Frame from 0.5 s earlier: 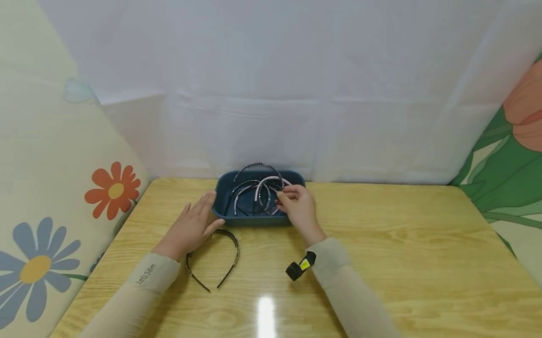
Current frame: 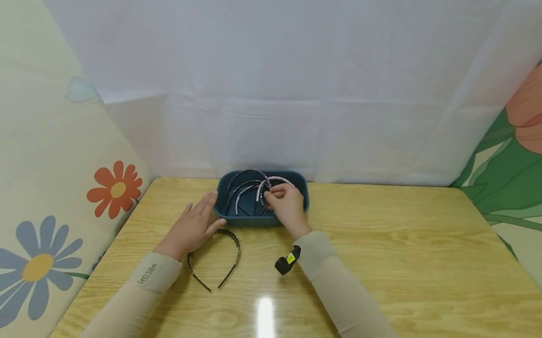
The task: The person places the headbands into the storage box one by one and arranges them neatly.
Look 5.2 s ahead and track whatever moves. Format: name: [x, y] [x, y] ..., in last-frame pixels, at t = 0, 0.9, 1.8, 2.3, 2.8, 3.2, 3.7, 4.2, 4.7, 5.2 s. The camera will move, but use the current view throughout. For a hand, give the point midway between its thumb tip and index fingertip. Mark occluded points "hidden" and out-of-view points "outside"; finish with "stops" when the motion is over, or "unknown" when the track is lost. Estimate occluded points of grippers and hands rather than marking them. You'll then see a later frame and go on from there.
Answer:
black toothed headband with beads: [214, 256] [214, 256] [214, 256] [214, 256] [214, 256] [214, 256] [220, 256] [235, 267] [249, 262] hidden
right hand: [251, 192] [249, 194] [249, 201] [241, 230] [231, 248] [226, 249] [231, 248] [241, 248] [248, 240] unknown

